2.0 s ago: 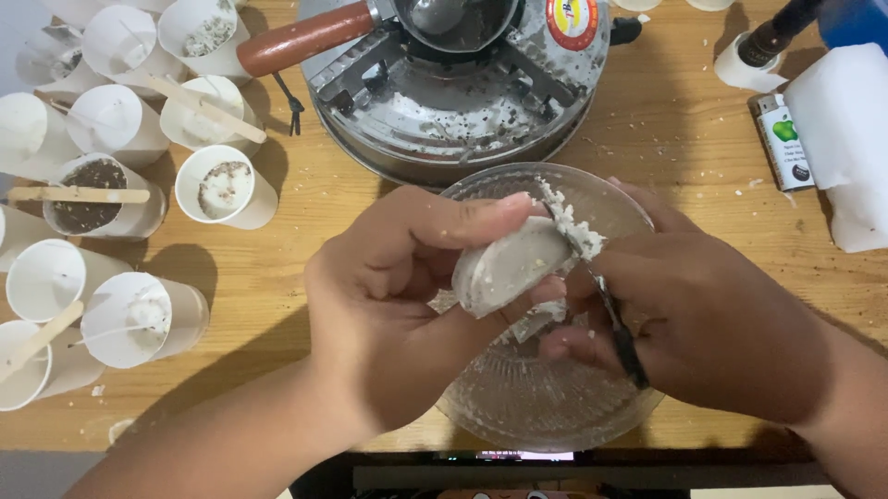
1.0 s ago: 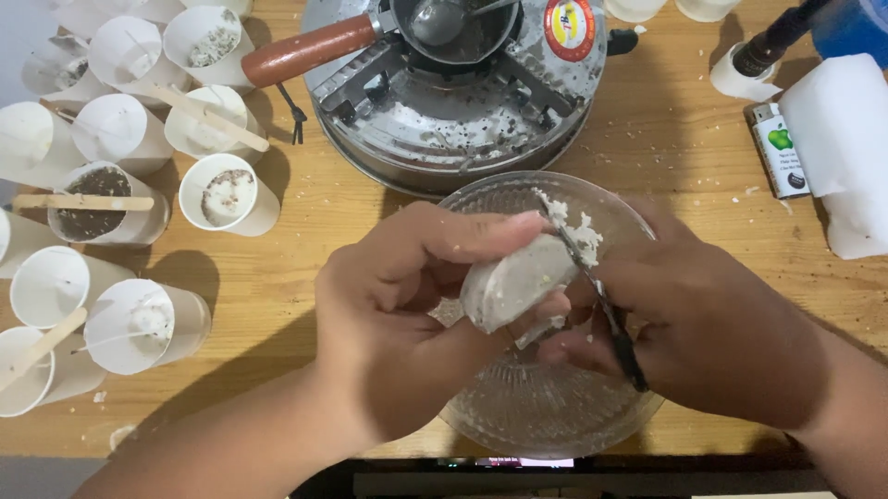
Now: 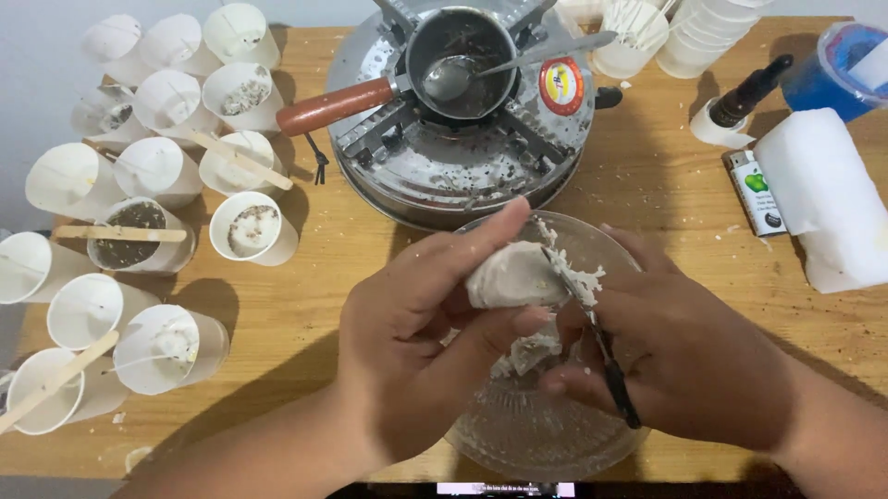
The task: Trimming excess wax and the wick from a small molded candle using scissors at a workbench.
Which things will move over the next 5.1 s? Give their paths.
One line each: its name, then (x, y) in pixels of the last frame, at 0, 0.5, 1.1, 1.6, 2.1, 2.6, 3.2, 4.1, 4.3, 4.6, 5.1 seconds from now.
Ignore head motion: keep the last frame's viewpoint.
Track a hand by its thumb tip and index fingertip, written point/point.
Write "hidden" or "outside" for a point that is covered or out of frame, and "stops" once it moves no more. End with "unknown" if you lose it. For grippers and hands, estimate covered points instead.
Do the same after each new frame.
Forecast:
small white molded wax candle: (516, 276) (510, 267) (514, 268) (522, 276) (525, 278) (532, 289) (533, 292) (528, 295) (532, 299) stops
left hand: (533, 317)/(513, 212) (516, 305)/(493, 190) (508, 297)/(500, 194) (519, 302)/(515, 197) (516, 304)/(514, 197) (523, 322)/(517, 207) (521, 322)/(520, 203) (503, 314)/(507, 187) (508, 319)/(515, 192) stops
right hand: (547, 390)/(575, 348) (548, 380)/(579, 346) (550, 385)/(587, 350) (548, 388)/(577, 351) (546, 382)/(581, 348) (548, 382)/(587, 347) (549, 375)/(597, 343) (548, 379)/(585, 350) (547, 387)/(589, 351) (546, 389)/(580, 351) (554, 367)/(599, 347)

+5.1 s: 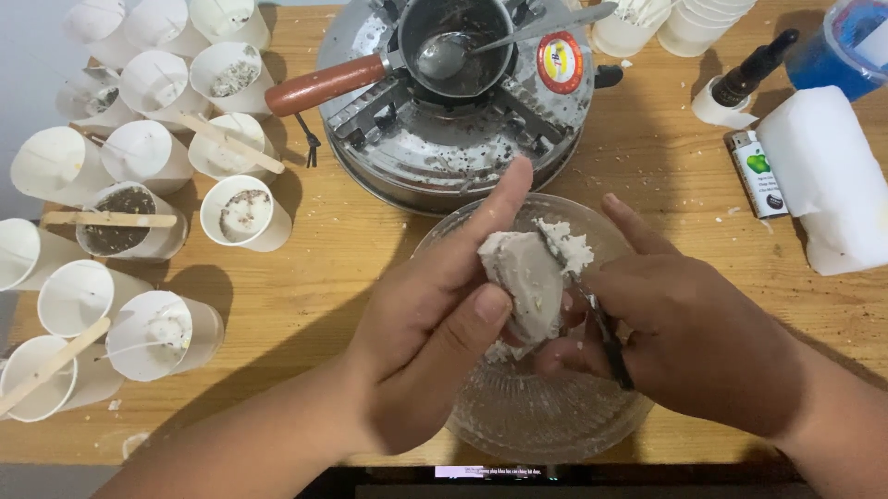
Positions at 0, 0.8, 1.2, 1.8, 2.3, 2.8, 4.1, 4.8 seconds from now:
small white molded wax candle: (524, 283) (529, 297) (529, 295) (528, 301) (530, 309) (491, 266) (498, 277) (498, 268)
left hand: (497, 295)/(513, 163) (500, 294)/(529, 185) (501, 295)/(533, 181) (503, 300)/(545, 195) (509, 304)/(555, 211) (510, 300)/(506, 229) (525, 308)/(518, 196) (522, 297)/(506, 164)
right hand: (550, 349)/(597, 329) (541, 389)/(594, 342) (545, 369)/(578, 334) (548, 356)/(583, 328) (546, 364)/(576, 318) (548, 380)/(562, 318) (547, 384)/(579, 327) (554, 387)/(574, 325)

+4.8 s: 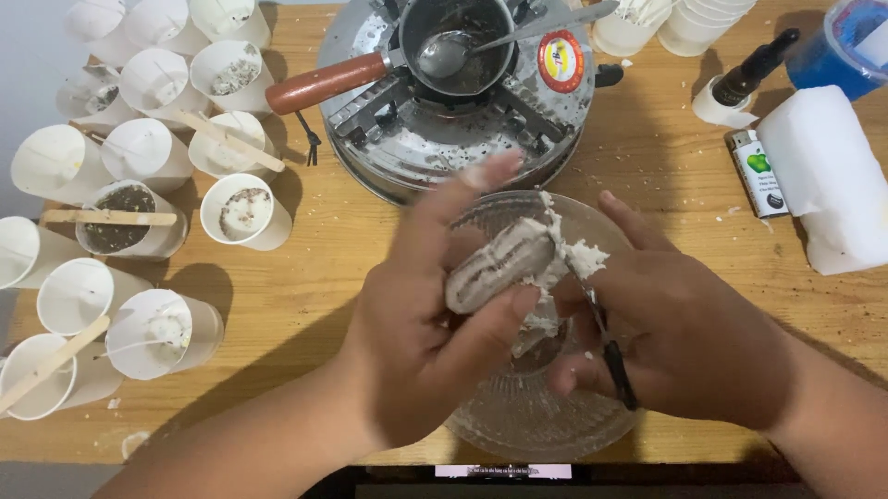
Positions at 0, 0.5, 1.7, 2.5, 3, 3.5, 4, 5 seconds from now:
small white molded wax candle: (499, 266) (505, 267) (503, 296) (505, 299) (494, 291) (491, 277) (494, 259) (488, 234)
black-handled scissors: (590, 295) (589, 295) (583, 303) (579, 311) (575, 309) (578, 301) stops
left hand: (524, 295)/(507, 162) (525, 297)/(497, 239) (539, 309)/(490, 272) (537, 311)/(494, 275) (536, 311)/(484, 280) (526, 298)/(484, 254) (524, 289)/(505, 221) (481, 269)/(469, 156)
right hand: (555, 386)/(575, 324) (551, 383)/(568, 321) (544, 368)/(568, 343) (544, 405)/(566, 338) (536, 398)/(558, 337) (540, 382)/(555, 324) (546, 393)/(527, 297) (537, 346)/(571, 330)

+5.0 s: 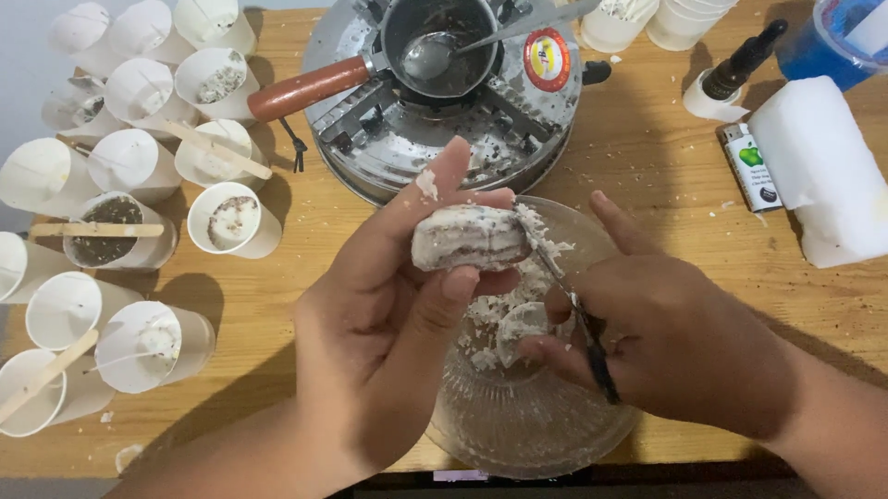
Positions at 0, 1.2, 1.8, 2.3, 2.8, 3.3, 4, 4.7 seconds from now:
small white molded wax candle: (470, 238) (479, 248) (479, 249) (478, 221) (511, 279) (488, 245) (494, 251) (506, 258)
left hand: (463, 274)/(450, 159) (471, 278)/(445, 227) (479, 277)/(442, 228) (475, 249)/(445, 203) (503, 299)/(485, 240) (479, 266)/(468, 207) (486, 276)/(478, 212) (500, 279)/(493, 223)
right hand: (528, 349)/(563, 331) (532, 332)/(568, 330) (521, 343)/(562, 328) (526, 324)/(575, 321) (536, 362)/(569, 334) (533, 347)/(582, 330) (528, 365)/(579, 339) (532, 380)/(570, 340)

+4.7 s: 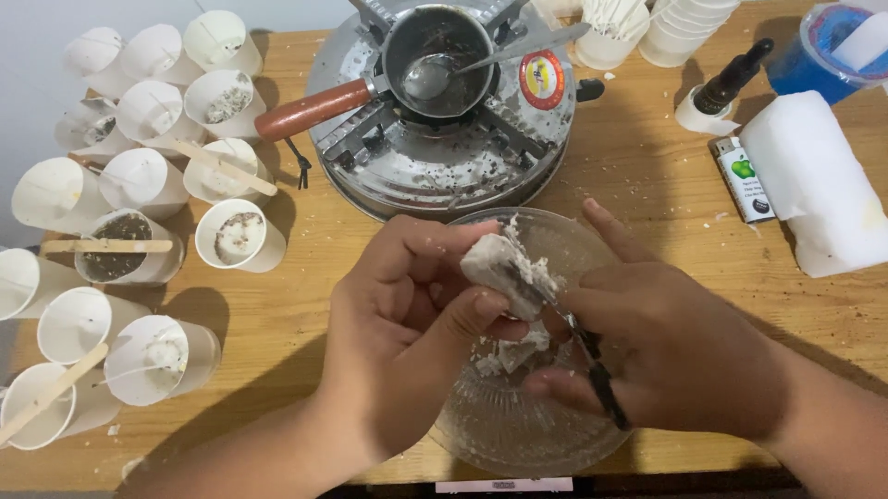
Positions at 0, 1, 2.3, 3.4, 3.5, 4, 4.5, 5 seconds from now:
small white molded wax candle: (502, 274) (503, 274) (508, 278) (516, 286) (515, 286) (515, 284) (508, 265) (495, 262)
left hand: (496, 295)/(490, 241) (496, 296)/(483, 254) (503, 299)/(496, 250) (503, 309)/(499, 256) (502, 305)/(502, 252) (500, 301)/(506, 245) (485, 286)/(495, 229) (491, 296)/(465, 248)
right hand: (530, 392)/(566, 353) (529, 409)/(573, 351) (526, 398)/(577, 352) (529, 380)/(568, 349) (526, 391)/(572, 350) (527, 396)/(577, 359) (541, 378)/(566, 352) (528, 394)/(558, 347)

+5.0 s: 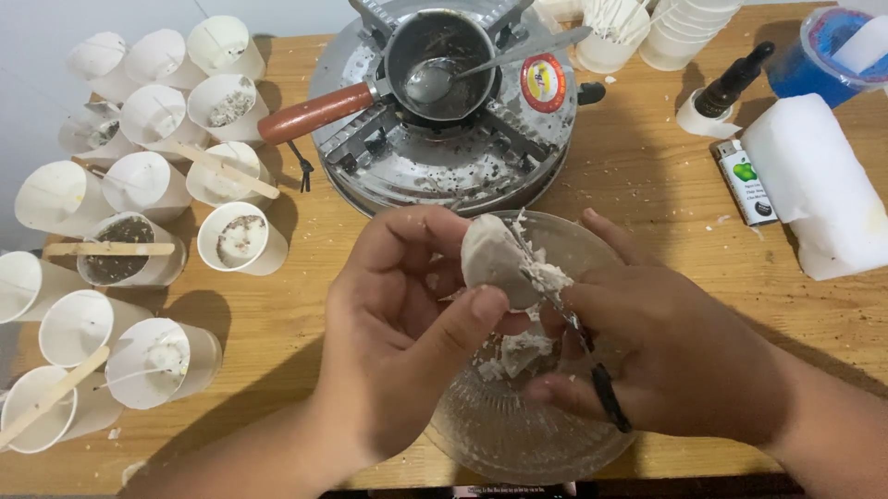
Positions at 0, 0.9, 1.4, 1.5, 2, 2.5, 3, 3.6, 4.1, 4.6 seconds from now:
small white molded wax candle: (498, 263) (504, 265) (505, 271) (506, 269) (514, 279) stops
left hand: (495, 298)/(468, 249) (513, 316)/(476, 251) (512, 325)/(463, 263) (517, 324)/(469, 260) (523, 331)/(475, 279) (530, 331)/(479, 294) (523, 321)/(489, 281) (526, 321)/(488, 285) (531, 329)/(481, 290) (529, 328)/(480, 288)
right hand: (531, 397)/(561, 350) (539, 402)/(561, 350) (530, 380)/(568, 352) (534, 393)/(561, 356) (530, 392)/(559, 351) (527, 394)/(570, 365) (530, 409)/(564, 352) (527, 410)/(577, 362) (530, 410)/(582, 360) (527, 407)/(588, 366)

